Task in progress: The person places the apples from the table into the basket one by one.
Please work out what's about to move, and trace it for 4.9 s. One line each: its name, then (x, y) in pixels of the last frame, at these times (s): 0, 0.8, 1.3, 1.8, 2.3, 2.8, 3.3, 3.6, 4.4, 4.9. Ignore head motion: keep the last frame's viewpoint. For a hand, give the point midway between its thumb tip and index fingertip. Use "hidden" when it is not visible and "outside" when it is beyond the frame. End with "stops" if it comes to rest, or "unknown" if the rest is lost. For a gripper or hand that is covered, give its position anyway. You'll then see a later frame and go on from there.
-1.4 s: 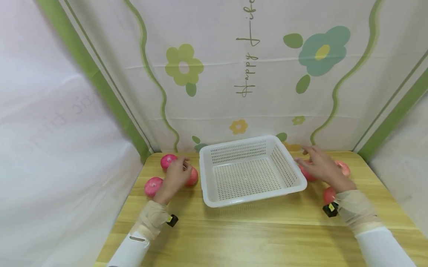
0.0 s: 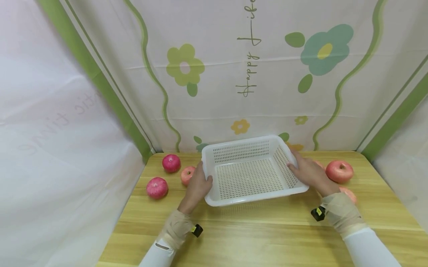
red apple: (317, 168) (317, 168) (317, 168) (317, 168) (317, 168) (317, 168) (309, 168) stops
right hand: (291, 157) (292, 162) (293, 166) (293, 167) (306, 158) (311, 161) (311, 164) (309, 166) stops

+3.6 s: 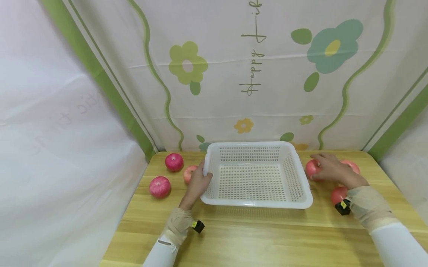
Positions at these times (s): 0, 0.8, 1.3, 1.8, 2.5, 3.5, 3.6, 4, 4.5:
red apple: (314, 169) (314, 169) (314, 169) (313, 167) (314, 161) (310, 154) (309, 153) (306, 151) (299, 151)
right hand: (314, 167) (315, 168) (314, 168) (313, 166) (313, 160) (309, 153) (308, 153) (305, 151) (299, 152)

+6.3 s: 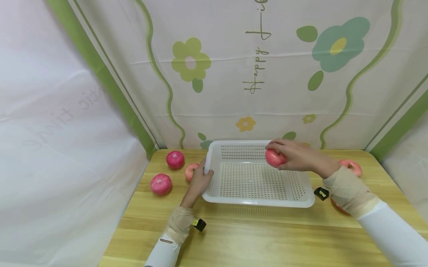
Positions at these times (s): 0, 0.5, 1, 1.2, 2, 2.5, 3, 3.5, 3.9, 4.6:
red apple: (276, 156) (267, 159) (258, 161) (256, 161) (246, 164) (241, 169) (236, 174) (231, 179) (229, 184) (227, 190)
right hand: (274, 160) (265, 163) (257, 164) (254, 165) (245, 168) (239, 173) (233, 179) (229, 184) (227, 188) (225, 194)

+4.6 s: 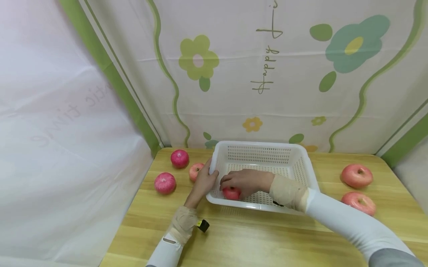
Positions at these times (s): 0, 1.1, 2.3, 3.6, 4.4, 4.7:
right hand: (230, 196) (227, 197) (258, 169) (310, 155) (332, 160) (338, 163)

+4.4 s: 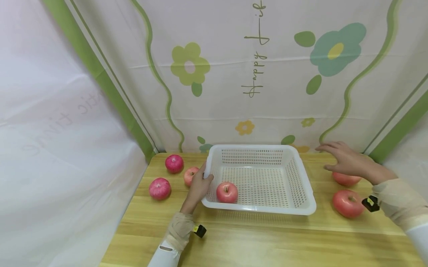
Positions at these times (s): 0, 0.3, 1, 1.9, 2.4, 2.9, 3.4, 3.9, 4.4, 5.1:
red apple: (346, 176) (346, 176) (344, 173) (344, 174) (343, 174) (343, 174) (343, 174) (340, 169) (339, 166) (330, 161)
right hand: (323, 160) (328, 162) (338, 168) (344, 173) (344, 173) (343, 173) (343, 173) (339, 168) (338, 166) (327, 162)

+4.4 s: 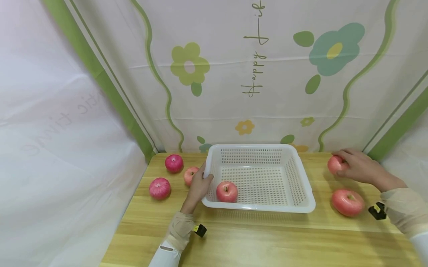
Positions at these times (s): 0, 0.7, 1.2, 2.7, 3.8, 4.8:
red apple: (338, 165) (329, 160) (320, 156) (298, 150) (288, 149) (276, 149)
right hand: (336, 164) (326, 160) (318, 156) (297, 151) (286, 149) (274, 149)

